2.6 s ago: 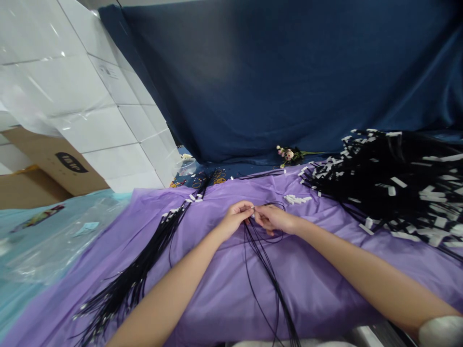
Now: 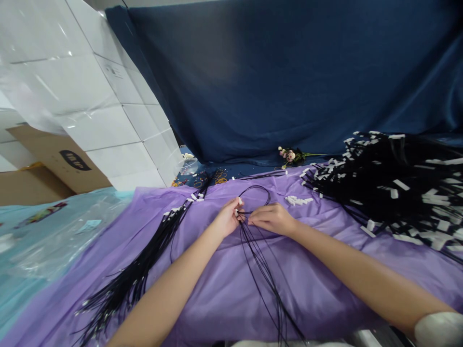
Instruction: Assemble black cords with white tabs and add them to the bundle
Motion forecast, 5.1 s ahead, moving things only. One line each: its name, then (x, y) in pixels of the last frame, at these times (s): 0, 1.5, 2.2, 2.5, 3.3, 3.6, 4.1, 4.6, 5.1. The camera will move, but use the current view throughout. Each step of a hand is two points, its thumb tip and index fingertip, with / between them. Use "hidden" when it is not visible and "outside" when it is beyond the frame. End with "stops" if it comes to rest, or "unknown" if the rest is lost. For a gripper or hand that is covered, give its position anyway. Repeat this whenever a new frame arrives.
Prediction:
left hand: (241, 197)/(240, 201) (246, 201)/(245, 202) (246, 202)/(245, 204) (247, 203)/(246, 205) (252, 207)/(250, 210) (252, 210)/(251, 212) (252, 208)/(250, 210) stops
right hand: (253, 222)/(249, 225) (259, 203)/(257, 205) (261, 203)/(258, 204) (261, 203)/(258, 204) (260, 207)/(256, 207) (259, 207)/(255, 209) (258, 207)/(255, 205) (250, 229)/(250, 232) (254, 218)/(252, 217)

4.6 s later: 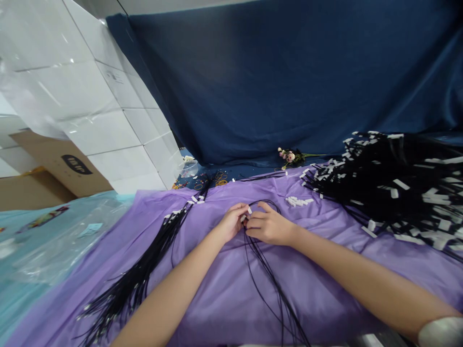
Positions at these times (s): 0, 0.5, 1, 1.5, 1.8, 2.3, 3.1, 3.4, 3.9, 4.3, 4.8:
right hand: (251, 231)/(251, 234) (254, 219)/(253, 219) (273, 185)/(272, 189) (280, 181)/(282, 185) (261, 210)/(264, 213) (261, 212)/(263, 215) (267, 208)/(266, 213) (267, 209)/(267, 214) (268, 205)/(268, 211) (267, 207)/(268, 212) (265, 205)/(265, 208)

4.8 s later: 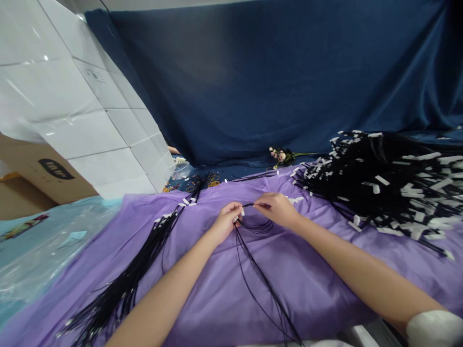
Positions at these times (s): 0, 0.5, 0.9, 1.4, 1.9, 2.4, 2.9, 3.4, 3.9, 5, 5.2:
bunch of black cords with white tabs: (242, 241) (242, 241) (242, 240) (243, 241) (239, 235) (242, 237) (235, 233) (236, 238) stops
left hand: (244, 208)/(242, 210) (245, 211)/(245, 212) (245, 212)/(244, 214) (245, 211)/(244, 213) (230, 201)/(230, 203) (232, 200)/(232, 204) (229, 202)/(229, 205) (227, 200)/(224, 206) stops
right hand: (256, 206)/(256, 208) (252, 210)/(252, 211) (251, 211)/(253, 213) (251, 211)/(252, 212) (246, 230)/(246, 231) (243, 231)/(239, 232) (242, 235)/(237, 237) (241, 237)/(233, 237) (242, 235)/(229, 234) (241, 237)/(230, 238) (241, 239)/(231, 238)

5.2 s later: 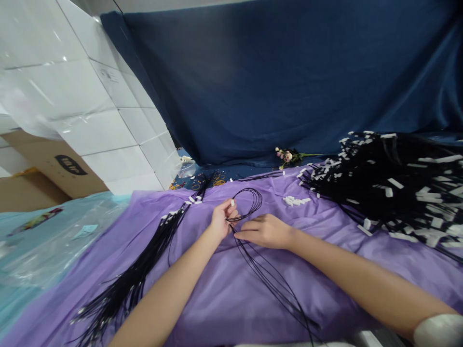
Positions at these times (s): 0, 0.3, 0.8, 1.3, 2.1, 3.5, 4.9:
right hand: (246, 238)/(236, 237) (246, 238)/(237, 238) (246, 238)/(237, 238) (245, 238)/(236, 238) (246, 238)/(236, 238) (250, 231)/(240, 231) (250, 229)/(244, 230)

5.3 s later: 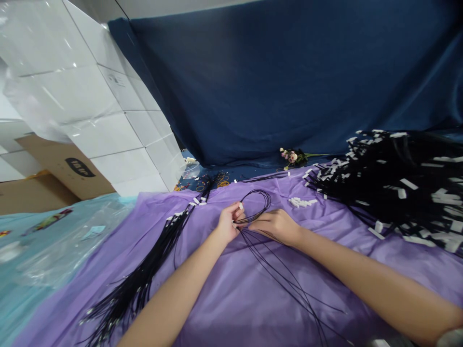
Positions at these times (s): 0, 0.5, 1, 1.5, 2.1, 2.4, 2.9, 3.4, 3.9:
left hand: (241, 202)/(241, 206) (239, 200)/(236, 207) (237, 201)/(235, 206) (249, 205)/(246, 208) (248, 205)/(248, 204) (248, 205)/(249, 205) (248, 205)/(248, 207) stops
right hand: (255, 229)/(249, 230) (272, 193)/(271, 196) (277, 186)/(273, 190) (261, 208)/(262, 213) (263, 209)/(264, 214) (262, 210)/(264, 214) (262, 216)/(259, 217) stops

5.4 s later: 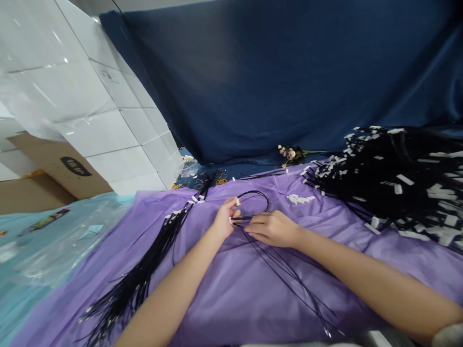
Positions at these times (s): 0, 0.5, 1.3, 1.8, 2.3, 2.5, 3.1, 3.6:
right hand: (252, 233)/(247, 232) (254, 245)/(246, 245) (254, 235)/(250, 237) (253, 231)/(248, 231) (273, 185)/(274, 190) (283, 179)/(280, 181) (259, 204)/(261, 209) (260, 204)/(263, 210)

